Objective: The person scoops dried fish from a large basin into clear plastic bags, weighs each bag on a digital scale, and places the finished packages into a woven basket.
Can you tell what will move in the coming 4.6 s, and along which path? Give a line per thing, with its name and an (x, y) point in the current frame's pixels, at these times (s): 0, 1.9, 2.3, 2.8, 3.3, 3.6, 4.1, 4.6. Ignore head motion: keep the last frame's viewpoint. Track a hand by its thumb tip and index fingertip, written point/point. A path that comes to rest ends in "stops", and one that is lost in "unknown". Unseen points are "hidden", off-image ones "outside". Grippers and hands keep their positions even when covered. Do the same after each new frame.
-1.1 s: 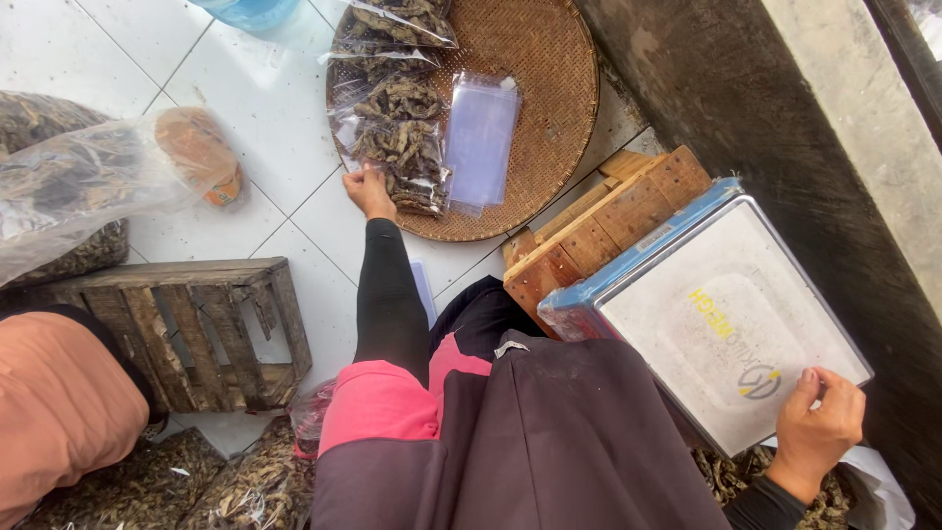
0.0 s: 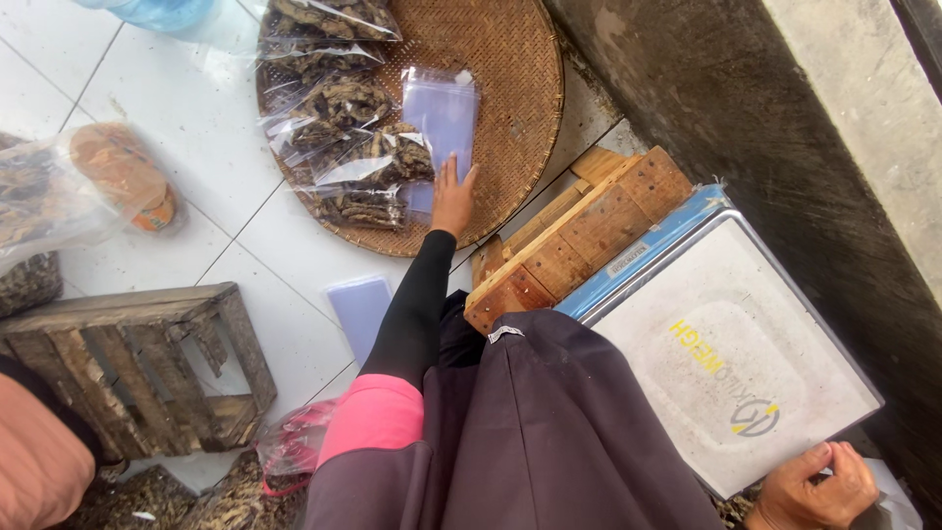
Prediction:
stack of empty plastic bags: (439, 135) (459, 134) (420, 49) (373, 160) (383, 263) (385, 265) (380, 283) (380, 283)
single clear plastic bag: hidden hidden hidden hidden hidden hidden (395, 280) (575, 401)
left hand: (472, 185)/(476, 155) (450, 123)/(423, 108) (406, 49)/(393, 48) (327, 135)/(307, 115) (379, 262)/(362, 238) (368, 247)/(357, 234) (374, 291)/(380, 284) (516, 374)/(532, 358)

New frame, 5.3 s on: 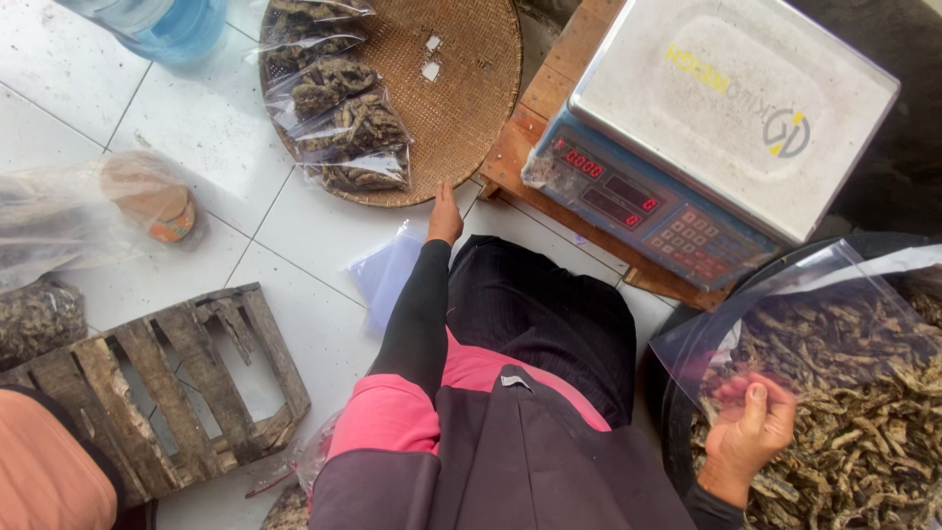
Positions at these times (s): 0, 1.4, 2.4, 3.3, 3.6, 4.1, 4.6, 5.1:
single clear plastic bag: (780, 324) (723, 291) (725, 294) (653, 343) (663, 348) (656, 369) (651, 367) (644, 370)
round woven basket tray: (390, 77) (378, 115) stops
left hand: (454, 203)/(449, 170) (605, 364)/(631, 329) (665, 349)/(657, 331) (642, 334)/(656, 321) (659, 376)/(681, 359) (647, 339)/(655, 341) (639, 333)/(641, 341) (636, 331)/(632, 338)
right hand: (757, 386)/(755, 383) (725, 344)/(729, 333) (815, 380)/(824, 390) (727, 341)/(747, 333) (783, 306)/(814, 286) (742, 310)/(780, 287) (742, 307)/(779, 283) (721, 295)/(758, 277)

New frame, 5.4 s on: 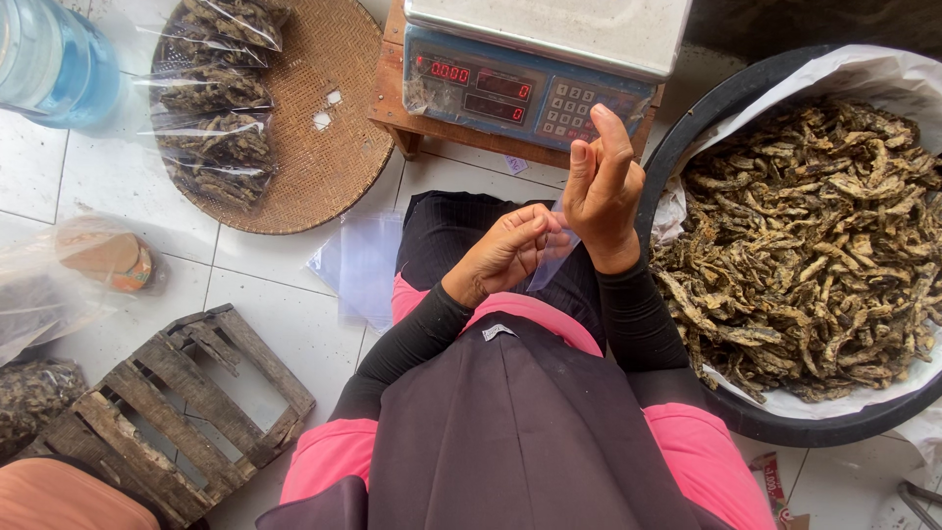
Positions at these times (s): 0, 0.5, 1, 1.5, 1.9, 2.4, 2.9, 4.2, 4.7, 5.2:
single clear plastic bag: (553, 246) (552, 245) (565, 227) (613, 185) (623, 231) (670, 247) (662, 294) (496, 208) (491, 210) (505, 197)
left hand: (544, 220)/(549, 226) (545, 221)/(550, 226) (547, 241)/(551, 210) (583, 231)/(572, 225) (632, 261)/(630, 249) (657, 321)/(659, 315) (620, 268)/(606, 191) (432, 159)/(461, 133) (423, 161)/(455, 138) (423, 162)/(448, 140)
right hand: (579, 141)/(601, 112) (578, 140)/(600, 112) (548, 155)/(563, 125) (586, 238)/(603, 215) (652, 294)/(653, 278) (692, 278)/(697, 245) (657, 246)/(645, 210) (743, 222)/(742, 209) (720, 187)/(724, 179) (719, 268)/(738, 271)

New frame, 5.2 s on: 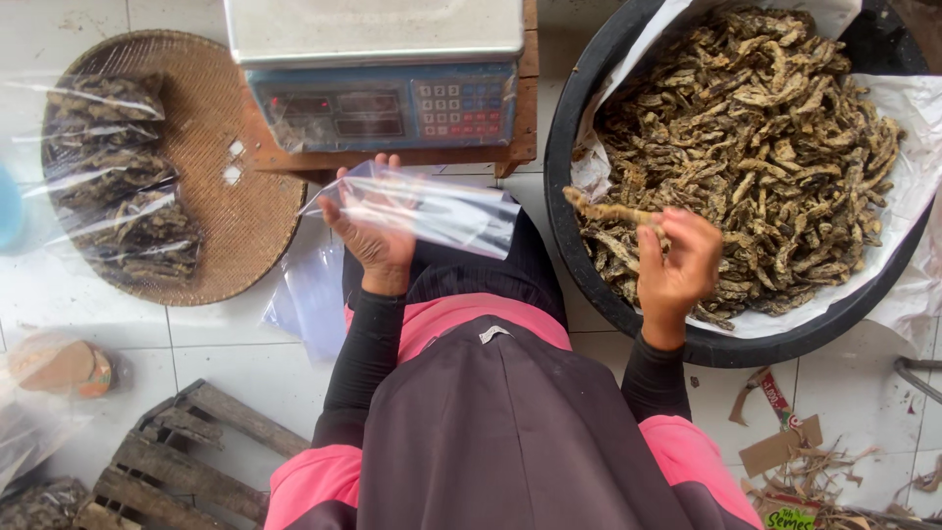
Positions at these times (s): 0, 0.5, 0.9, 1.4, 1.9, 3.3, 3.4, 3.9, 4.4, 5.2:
single clear plastic bag: (419, 211) (413, 228) (400, 232) (384, 229) (386, 229) (439, 232) (456, 237) (461, 273) (477, 278) (492, 212)
slender dried fish piece: (612, 212) (433, 251) (373, 196) (359, 196) (359, 195) hidden hidden hidden hidden hidden
curved dried fish piece: hidden hidden hidden hidden hidden (478, 212) (463, 217) (454, 260) (454, 269) (455, 196)
left hand: (321, 204)/(345, 171) (323, 223)/(345, 162) (304, 234)/(325, 163) (288, 229)/(307, 170) (291, 228)/(313, 174) (275, 244)/(342, 179) (298, 224)/(354, 191) (388, 248)/(405, 230) (407, 253)/(422, 235) (414, 196)/(421, 181)
right hand: (642, 223)/(659, 222) (472, 287)/(471, 273) (507, 302)/(488, 291) (629, 187)/(645, 175) (634, 189)/(646, 180) (527, 255)/(513, 245) (527, 264)/(512, 255) (504, 282)/(491, 277) (483, 289)/(470, 273) (511, 226)/(480, 212)

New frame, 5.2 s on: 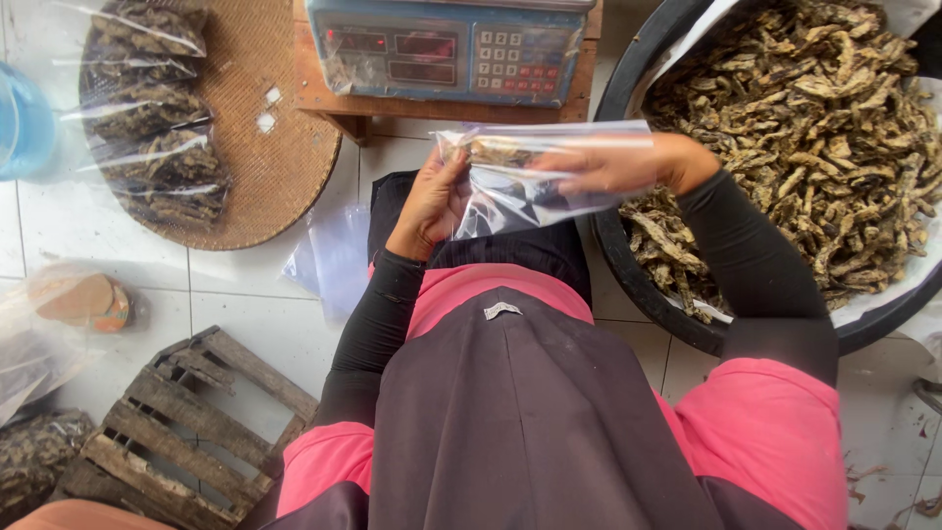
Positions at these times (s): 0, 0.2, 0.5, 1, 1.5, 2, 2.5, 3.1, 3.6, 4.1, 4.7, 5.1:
single clear plastic bag: (537, 175) (514, 130) (505, 111) (518, 123) (529, 132) (541, 136) (593, 162) (560, 174) (560, 197) (569, 199) (562, 217) (561, 220)
curved dried fish piece: (503, 153) (479, 129) (455, 123) (468, 129) (479, 131) (489, 136) (542, 150) (516, 161) (519, 172) (522, 171) (519, 191) (516, 197)
small bunch of dried fish: hidden hidden hidden hidden hidden (709, 135) (765, 150) (659, 203) (647, 223) (632, 202) (610, 233) (590, 233)
left hand: (456, 153)/(464, 139) (437, 133)/(449, 122) (415, 128)/(443, 120) (432, 131)/(453, 125) (442, 133)/(463, 128) (450, 135)/(467, 126) (509, 148)/(515, 132) (486, 157)/(492, 141) (489, 166)/(496, 148) (494, 169)/(496, 150) (477, 180)/(501, 166) (476, 177)/(513, 176)
right hand: (558, 189)/(526, 173) (649, 108)/(616, 95) (748, 68)/(741, 59) (633, 192)/(651, 163) (640, 201)/(638, 175) (712, 141)/(719, 126) (766, 156)/(796, 158) (682, 207)/(693, 198) (669, 220)/(674, 208) (648, 201)/(652, 183) (636, 236)/(611, 212) (625, 253)/(592, 217)

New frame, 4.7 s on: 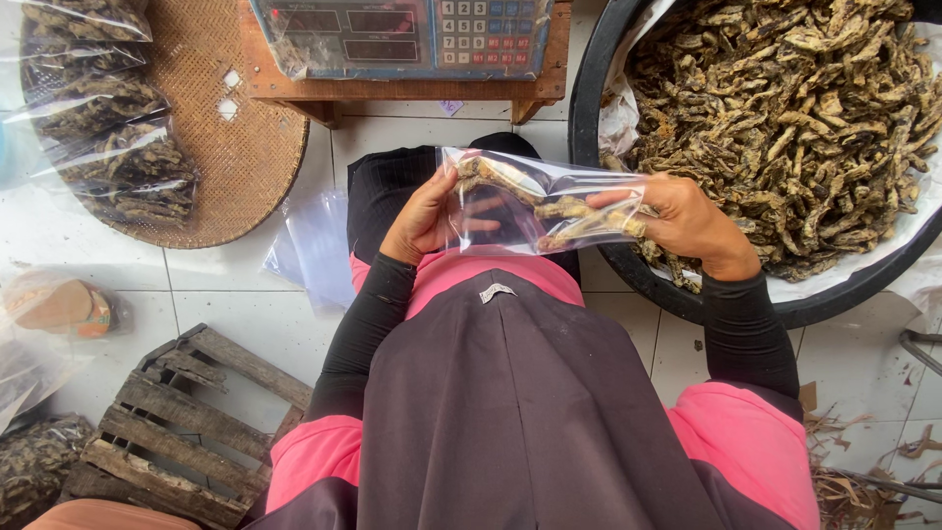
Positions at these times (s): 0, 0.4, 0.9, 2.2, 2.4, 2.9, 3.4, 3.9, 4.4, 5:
single clear plastic bag: (542, 203) (542, 206) (544, 213) (516, 149) (512, 159) (516, 181) (516, 191) (534, 185) (521, 171) (500, 161)
curved dried fish piece: (497, 177) (495, 183) (499, 196) hidden hidden hidden hidden hidden hidden hidden
small bunch of dried fish: (592, 219) (571, 220) (564, 223) (509, 165) (502, 168) (496, 202) (484, 212) (502, 209) (483, 193) (464, 186)
left hand: (452, 168)/(477, 151) (451, 165)/(491, 161) (464, 176)/(502, 167) (437, 150)/(469, 103) (435, 149)/(476, 119) (456, 165)/(489, 160) (440, 166)/(482, 170) (450, 165)/(486, 164) (437, 171)/(471, 170) (422, 171)/(448, 164)
right hand: (618, 221)/(592, 197) (608, 239)/(572, 204) (618, 231)/(586, 203) (576, 155)/(539, 135) (562, 156)/(528, 132) (554, 195)/(520, 178) (557, 211)/(520, 204) (580, 203)/(539, 190) (653, 143)/(614, 116) (601, 164)/(609, 143)

